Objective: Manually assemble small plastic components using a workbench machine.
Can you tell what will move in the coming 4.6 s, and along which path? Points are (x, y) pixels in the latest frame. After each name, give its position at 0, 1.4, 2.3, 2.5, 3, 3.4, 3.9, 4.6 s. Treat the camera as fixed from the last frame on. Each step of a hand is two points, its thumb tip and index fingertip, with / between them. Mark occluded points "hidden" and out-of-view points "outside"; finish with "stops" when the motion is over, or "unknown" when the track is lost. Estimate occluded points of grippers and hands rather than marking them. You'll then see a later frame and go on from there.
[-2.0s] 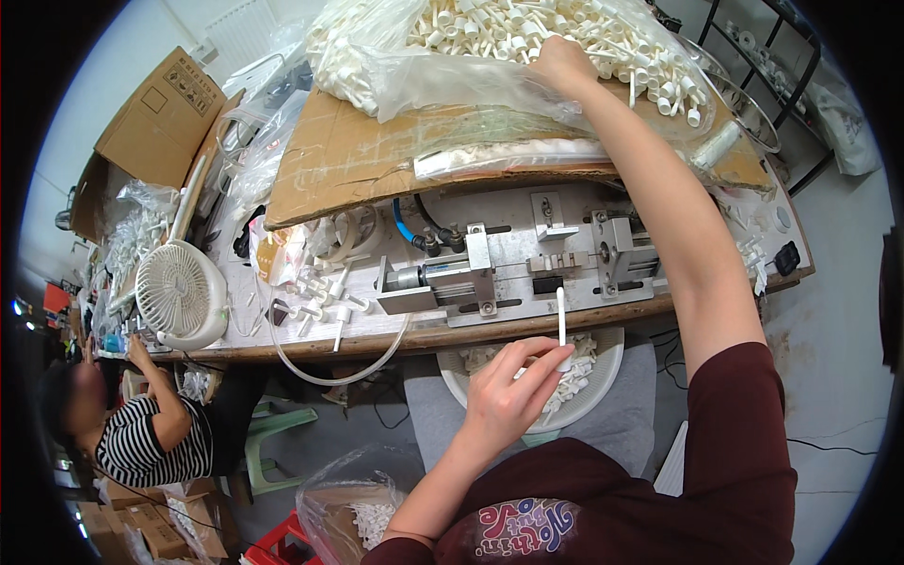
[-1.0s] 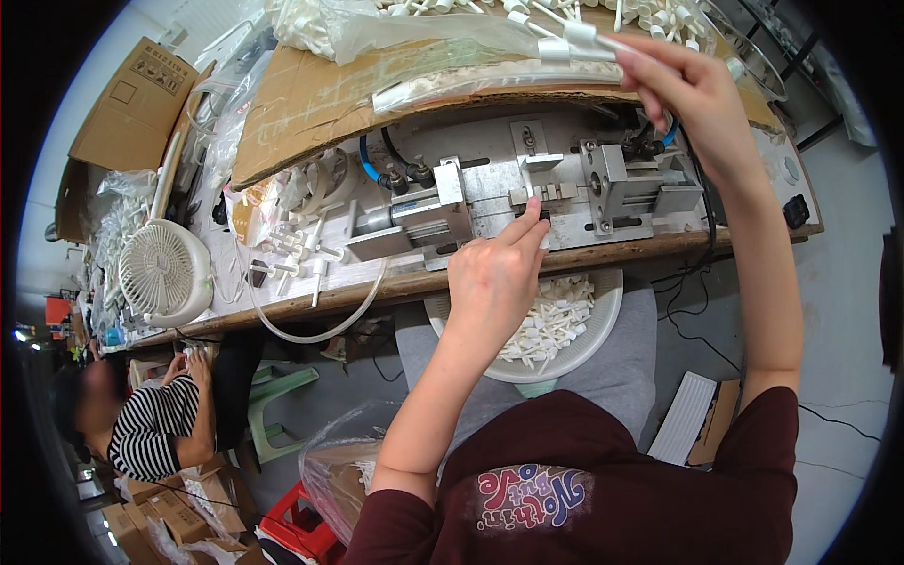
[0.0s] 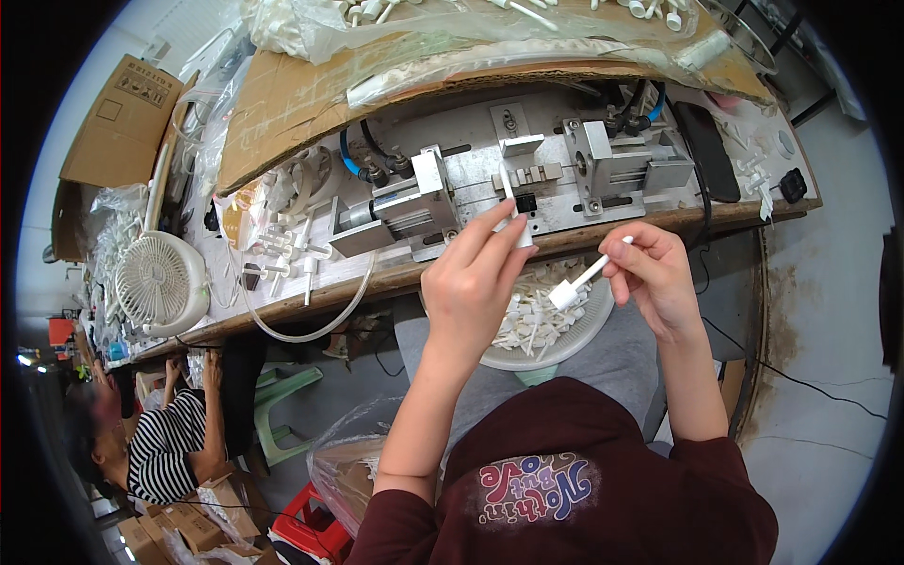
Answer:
white plastic stem with cap: (588, 275) (582, 270) (519, 183) (545, 236) hidden hidden hidden hidden
left hand: (527, 249)/(524, 222) (558, 318)/(574, 289) (530, 234)/(528, 215) (550, 281)/(548, 255) (524, 352)/(520, 310) (536, 355)/(546, 319) (519, 372)/(522, 339) (536, 369)/(541, 332)
right hand: (613, 245)/(602, 242) (601, 231)/(571, 239) (558, 376)/(551, 370) (544, 383)/(535, 377) (541, 366)/(537, 356) (565, 106)/(560, 87) (471, 7)/outside (488, 35)/(478, 20)

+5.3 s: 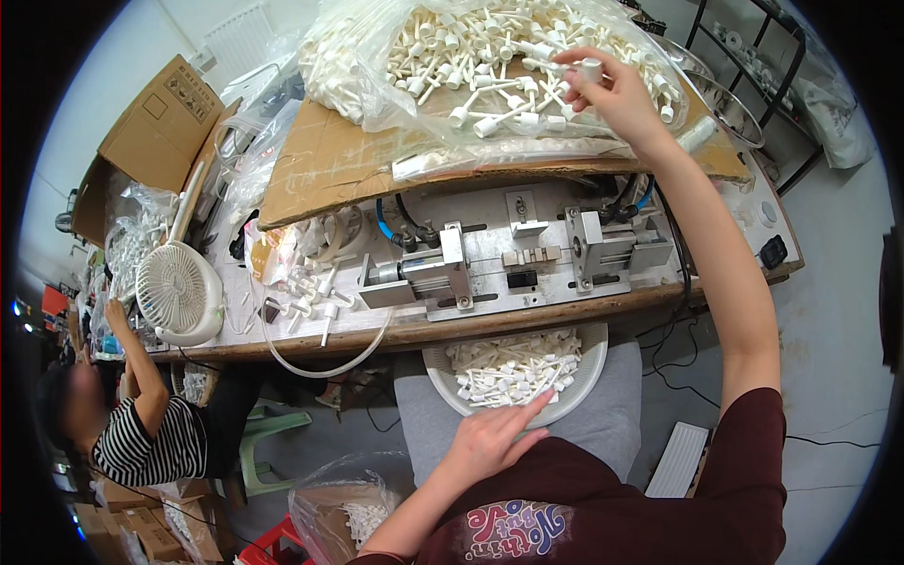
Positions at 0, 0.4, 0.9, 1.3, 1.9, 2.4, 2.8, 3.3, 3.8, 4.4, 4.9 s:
white plastic stem with cap: hidden (525, 291) (539, 349) (521, 280) (521, 252) (525, 276) hidden hidden hidden hidden hidden
white plastic stem with cap: hidden hidden (567, 317) (582, 294) (587, 288) (555, 299) (529, 278) (520, 252) (522, 289) hidden hidden
white plastic stem with cap: hidden hidden hidden (603, 268) (615, 266) (584, 281) (596, 279) (595, 300) (551, 306) (521, 258) (520, 252)
white plastic stem with cap: (573, 68) (566, 298) (588, 347) (623, 321) (623, 325) (605, 331) (617, 330) (615, 344) (590, 354) (624, 347) (616, 324)
left hand: (540, 430)/(547, 390) (500, 330)/(498, 290) (515, 384)/(519, 341) (526, 319)/(526, 295) (530, 307)/(532, 285) (569, 345)/(568, 320) (533, 321)/(534, 300) (528, 307)/(529, 285) (568, 367)/(573, 337) (526, 314)/(529, 292) (526, 306)/(530, 287)
right hand: (569, 77)/(555, 64) (566, 307)/(547, 291) (595, 355)/(576, 338) (609, 305)/(597, 288) (614, 303)/(604, 287) (587, 319)/(580, 301) (592, 318)/(583, 294) (599, 328)/(614, 279) (568, 345)/(560, 311) (593, 337)/(582, 316) (658, 347)/(597, 288)

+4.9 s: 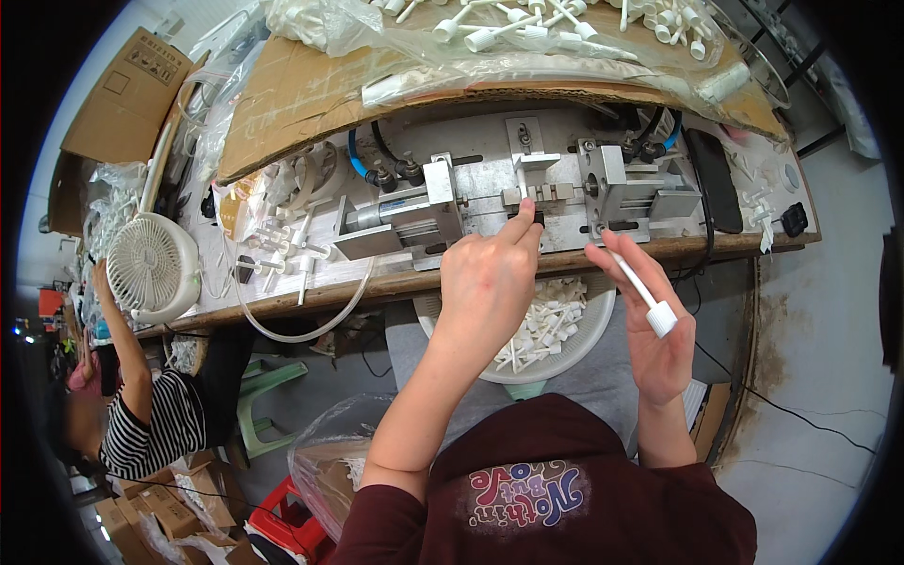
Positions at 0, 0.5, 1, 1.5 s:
white plastic stem with cap: (641, 288) (576, 228) (523, 184) (523, 202)
left hand: (529, 253)/(533, 230) (536, 327)/(544, 303) (553, 376)/(550, 340) (542, 375)/(539, 350)
right hand: (694, 327)/(617, 239) (566, 280)/(577, 245) (538, 252)/(544, 249) (523, 244)/(536, 211)

